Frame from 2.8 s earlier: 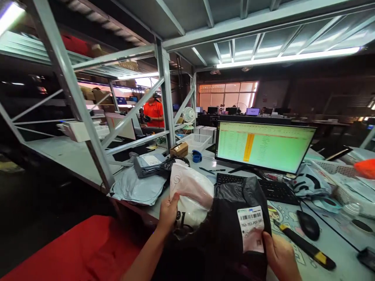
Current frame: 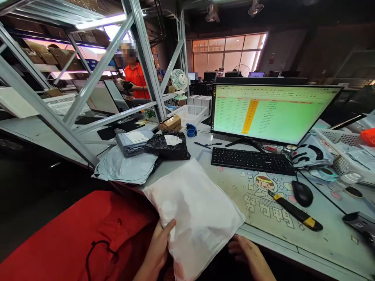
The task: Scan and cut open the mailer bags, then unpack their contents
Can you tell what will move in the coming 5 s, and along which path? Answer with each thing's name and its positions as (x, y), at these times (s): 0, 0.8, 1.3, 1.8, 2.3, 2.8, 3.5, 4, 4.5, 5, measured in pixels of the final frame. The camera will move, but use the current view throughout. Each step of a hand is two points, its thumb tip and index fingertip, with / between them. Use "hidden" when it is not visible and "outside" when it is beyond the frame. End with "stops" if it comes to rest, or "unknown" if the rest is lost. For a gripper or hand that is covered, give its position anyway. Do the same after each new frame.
translucent white 'sbeauty' bag: (193, 215) (228, 208) (226, 224) (222, 225) (216, 230) (240, 238) (229, 227) (230, 233) (230, 239) (237, 243)
pale yellow garment: hidden hidden (203, 225) (199, 226) (194, 231) (217, 232) (208, 219) (211, 225) (214, 231) (239, 238)
right hand: (240, 240)/(229, 243) (283, 187)/(263, 183) (256, 216)/(250, 204) (258, 223)/(258, 228) (258, 250)/(250, 236) outside/(222, 271) (207, 241)/(209, 250) unknown

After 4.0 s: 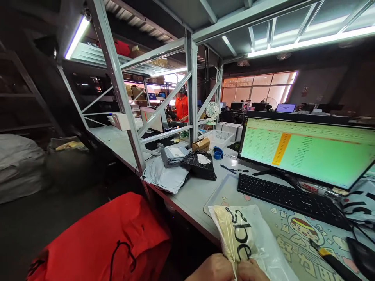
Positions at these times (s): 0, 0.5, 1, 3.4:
translucent white 'sbeauty' bag: (261, 269) (262, 276) (273, 277) (261, 248)
pale yellow garment: (240, 253) (243, 260) (275, 272) (244, 207)

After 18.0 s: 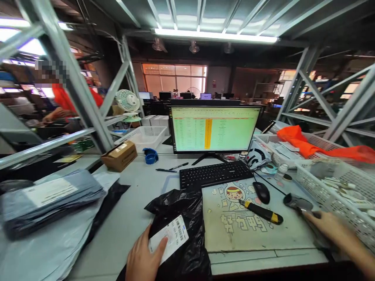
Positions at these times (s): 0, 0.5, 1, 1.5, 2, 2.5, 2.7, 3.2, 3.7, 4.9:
crumpled black mailer bag with label: (176, 238) (171, 238) (163, 237) (151, 237) (160, 259) (184, 258) (175, 254) (191, 266) (203, 270) (242, 279)
black and yellow utility knife: (262, 212) (262, 212) (254, 210) (262, 215) (210, 245) (227, 190) (250, 195) (277, 224) stops

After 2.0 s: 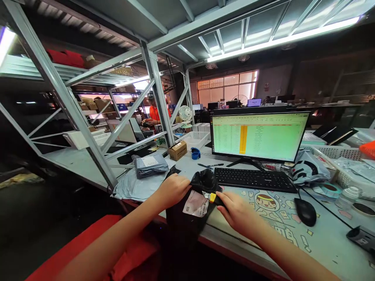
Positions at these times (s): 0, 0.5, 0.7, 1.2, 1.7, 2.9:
crumpled black mailer bag with label: (192, 207) (204, 208) (200, 207) (208, 214) (216, 225) (243, 243)
black and yellow utility knife: (218, 199) (244, 181) (278, 200) (290, 221) stops
left hand: (190, 185)/(185, 190) (191, 201)/(181, 203) (191, 188)/(183, 194) (207, 193)/(204, 199) (208, 201)/(203, 205) (211, 197)/(206, 202)
right hand: (220, 204)/(216, 193) (246, 188)/(244, 182) (276, 196)/(274, 196) (216, 203)/(211, 198) (225, 232)/(223, 240) (264, 237)/(257, 243)

